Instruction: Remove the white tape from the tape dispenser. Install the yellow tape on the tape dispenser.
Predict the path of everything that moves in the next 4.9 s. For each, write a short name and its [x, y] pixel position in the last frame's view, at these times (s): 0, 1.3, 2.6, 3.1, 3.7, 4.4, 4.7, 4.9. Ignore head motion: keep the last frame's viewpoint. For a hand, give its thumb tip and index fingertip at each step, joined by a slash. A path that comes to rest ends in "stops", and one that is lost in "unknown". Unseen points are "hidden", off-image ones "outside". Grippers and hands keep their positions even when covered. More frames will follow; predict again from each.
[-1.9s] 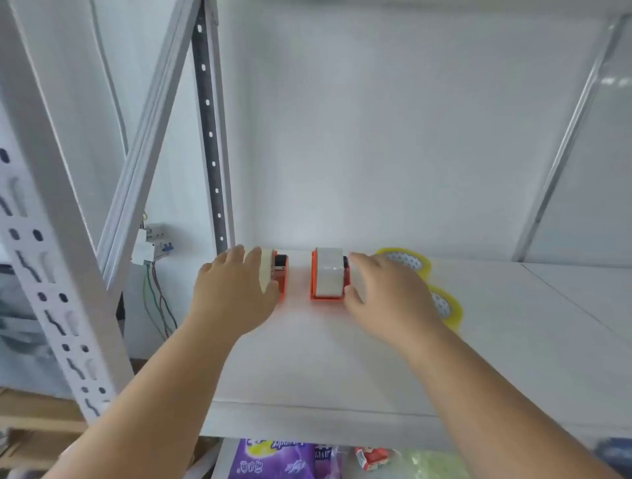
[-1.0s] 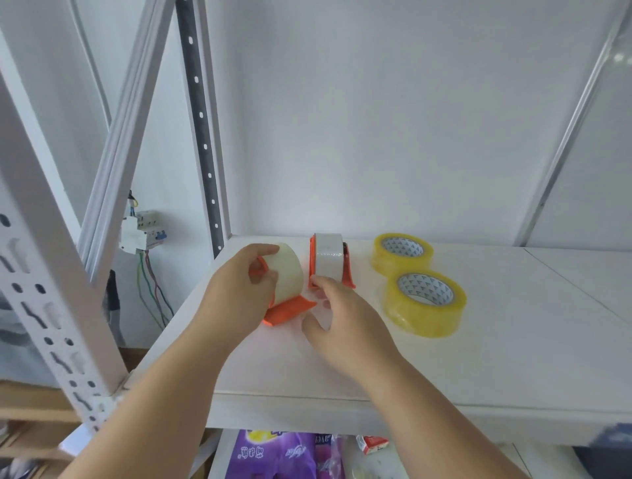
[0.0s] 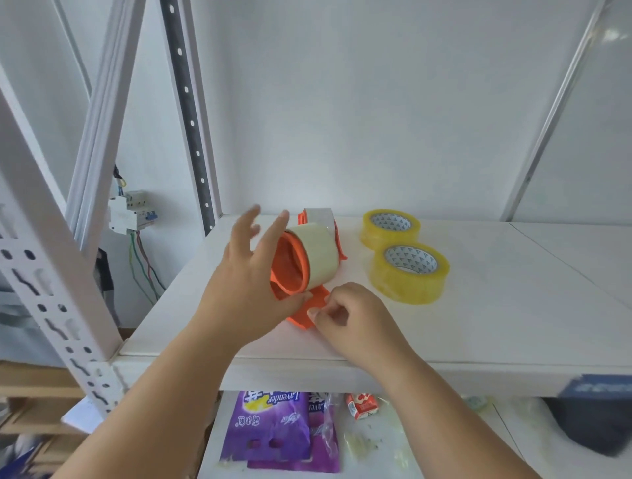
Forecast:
orange tape dispenser: [296, 283] [309, 280] [300, 260] [302, 255] [297, 253] [290, 259] stops
off-white tape roll: [315, 254] [334, 228] [370, 275] [375, 270] [379, 271] [376, 274] stops
left hand: [308, 302]/[284, 218] [325, 255]/[288, 188] [302, 247]/[271, 183] [300, 238]/[264, 178] [290, 231]/[258, 181] [284, 233]/[264, 178] stops
right hand: [311, 311]/[331, 322] [339, 233]/[329, 235] [360, 287]/[347, 266] [365, 278]/[343, 257] [375, 284]/[352, 270] [376, 291]/[353, 268] [404, 277]/[395, 254] [427, 278]/[404, 251]

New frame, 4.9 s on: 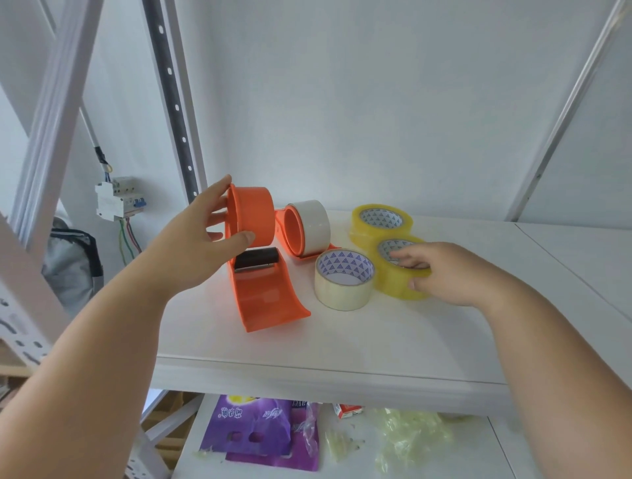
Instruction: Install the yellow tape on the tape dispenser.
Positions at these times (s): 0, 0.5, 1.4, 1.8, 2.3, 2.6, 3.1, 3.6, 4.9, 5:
orange tape dispenser: [258, 259] [257, 260] [265, 272] [262, 270] [257, 277] [252, 299] [255, 300] [252, 306] [296, 286] [297, 286]
yellow tape roll: [401, 267] [408, 272] [425, 264] [364, 201] [285, 233] [259, 236] [253, 240] [250, 249] [264, 258] [267, 258]
left hand: [250, 232]/[230, 171] [248, 240]/[228, 177] [260, 255]/[240, 183] [257, 251]/[237, 181] [252, 230]/[237, 184] [227, 195]/[252, 190] [254, 208]/[248, 184] [250, 238]/[267, 204] [281, 220]/[267, 209] [290, 222]/[277, 209]
right hand: [410, 282]/[388, 251] [428, 290]/[405, 278] [414, 238]/[429, 254] [368, 240]/[369, 208] [301, 275]/[292, 257] [282, 282]/[276, 267] [279, 255]/[291, 229] [252, 277]/[279, 194] [338, 283]/[338, 264] [337, 284]/[339, 270]

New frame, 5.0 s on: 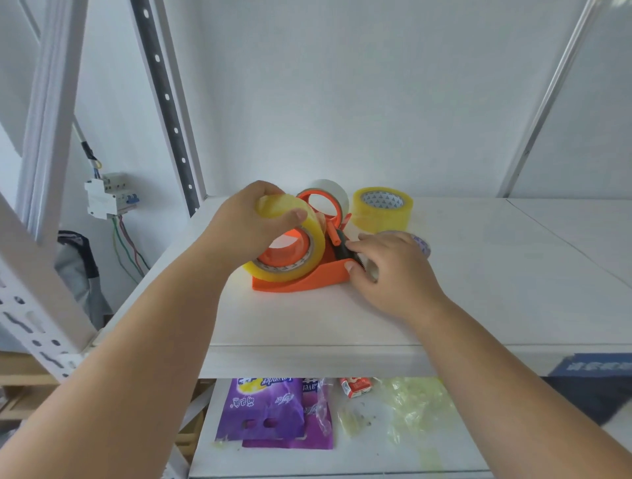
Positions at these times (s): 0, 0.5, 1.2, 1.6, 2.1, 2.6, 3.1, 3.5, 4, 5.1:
left hand: [302, 205]/[287, 193] [319, 209]/[307, 188] [284, 214]/[282, 190] [303, 220]/[311, 196] [296, 212]/[285, 200] [287, 207]/[276, 200] [292, 203]/[285, 192] [286, 199]/[282, 190] [305, 203]/[299, 200] [276, 194]/[297, 190]
right hand: [350, 264]/[350, 251] [326, 271]/[341, 227] [326, 263]/[324, 229] [329, 260]/[326, 226] [323, 261]/[331, 245] [321, 239]/[325, 245] [329, 241]/[328, 253] [323, 236]/[324, 243] [326, 235]/[330, 246] [364, 210]/[365, 225]

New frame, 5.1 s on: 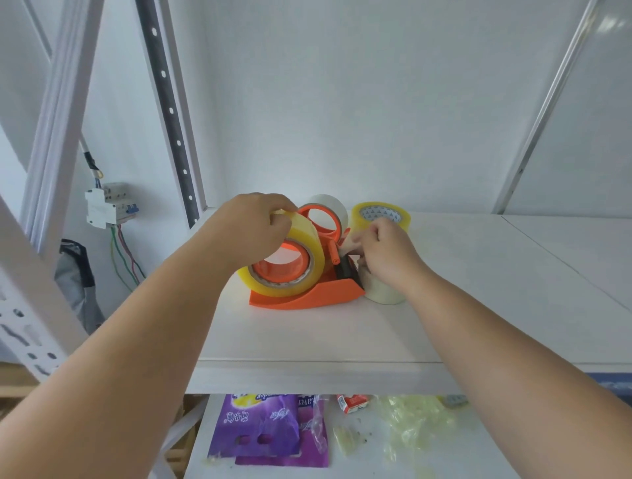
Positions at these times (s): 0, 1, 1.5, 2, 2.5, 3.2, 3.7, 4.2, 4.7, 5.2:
orange tape dispenser: [318, 282] [329, 278] [342, 276] [340, 278] [335, 278] [342, 275] [347, 283] [343, 278] [341, 275] [337, 271]
yellow tape roll: [282, 255] [295, 261] [295, 259] [294, 261] [297, 261] [304, 263] [300, 262] [293, 262] [292, 262] [296, 258]
left hand: [277, 209]/[297, 205] [326, 215]/[297, 219] [318, 222]/[307, 217] [321, 222]/[326, 218] [295, 216]/[318, 212] [326, 219]/[314, 205] [337, 220]/[319, 218] [326, 217]/[309, 219] [322, 216]/[308, 218] [293, 213]/[316, 207]
right hand: [363, 226]/[364, 241] [410, 227]/[406, 222] [384, 199]/[364, 169] [362, 233]/[356, 232] [398, 231]/[392, 239] [421, 232]/[407, 229] [362, 224]/[348, 211] [352, 234]/[348, 221] [353, 232]/[345, 220] [384, 228]/[380, 224]

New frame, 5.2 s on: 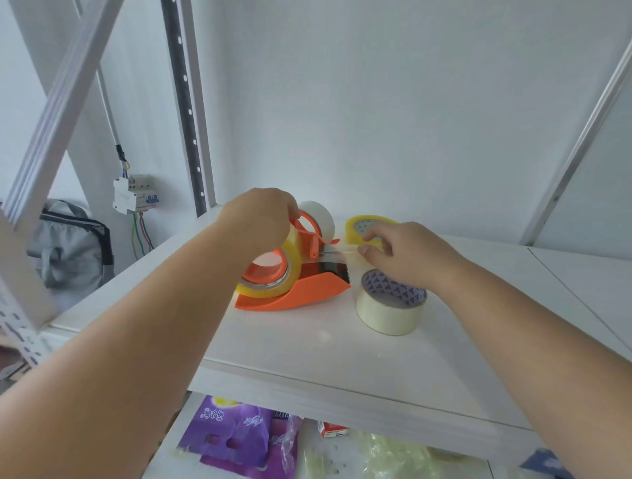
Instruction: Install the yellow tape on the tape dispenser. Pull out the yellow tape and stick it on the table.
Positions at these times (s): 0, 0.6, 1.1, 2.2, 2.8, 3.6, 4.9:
orange tape dispenser: [307, 281] [307, 281] [303, 278] [317, 160] [316, 204] [283, 241] [221, 168]
yellow tape roll: [266, 261] [263, 260] [255, 260] [313, 214] [336, 249] [301, 269] [241, 190]
orange dispenser with white tape: [314, 221] [314, 221] [314, 221] [314, 221] [314, 221] [314, 221] [299, 233]
left hand: [265, 214]/[296, 212] [269, 204]/[272, 210] [283, 215]/[254, 235] [293, 203]/[288, 211] [220, 210]/[215, 214] [264, 260]/[285, 206] [211, 169]/[215, 128]
right hand: [361, 242]/[363, 238] [379, 252]/[379, 253] [390, 246]/[390, 248] [368, 162]/[353, 190] [350, 168]/[348, 204] [351, 199]/[333, 215] [301, 243]/[329, 222]

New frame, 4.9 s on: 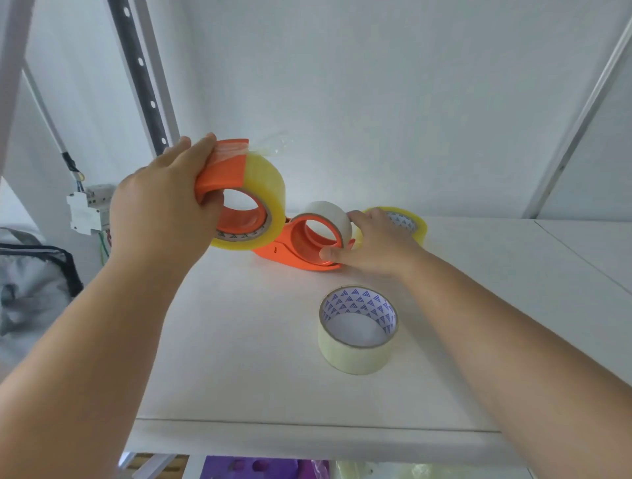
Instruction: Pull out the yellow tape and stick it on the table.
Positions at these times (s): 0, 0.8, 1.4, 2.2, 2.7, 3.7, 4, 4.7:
orange tape dispenser: [219, 178] [247, 155] [249, 150] [298, 120] [295, 173] [310, 192] [316, 198] [313, 198]
off-white tape roll: [357, 329] [357, 329] [347, 342] [296, 310] stops
yellow tape roll: [247, 202] [270, 181] [272, 178] [328, 137] [335, 153] [341, 190] [350, 198] [349, 197]
orange dispenser with white tape: [309, 238] [314, 257] stops
yellow tape roll: [402, 225] [414, 244] [404, 253] stops
left hand: [207, 181]/[205, 128] [234, 161]/[232, 114] [238, 156]/[234, 106] [304, 121]/[283, 72] [317, 130]/[299, 130] [313, 160]/[320, 166] [301, 160]/[311, 161] [300, 177]/[284, 157]
right hand: [319, 252]/[341, 220] [328, 281]/[355, 259] [362, 364]/[330, 237] [313, 168]/[341, 105] [334, 137]/[347, 108] [340, 176]/[348, 151] [347, 193]/[342, 147] [347, 180]/[338, 156]

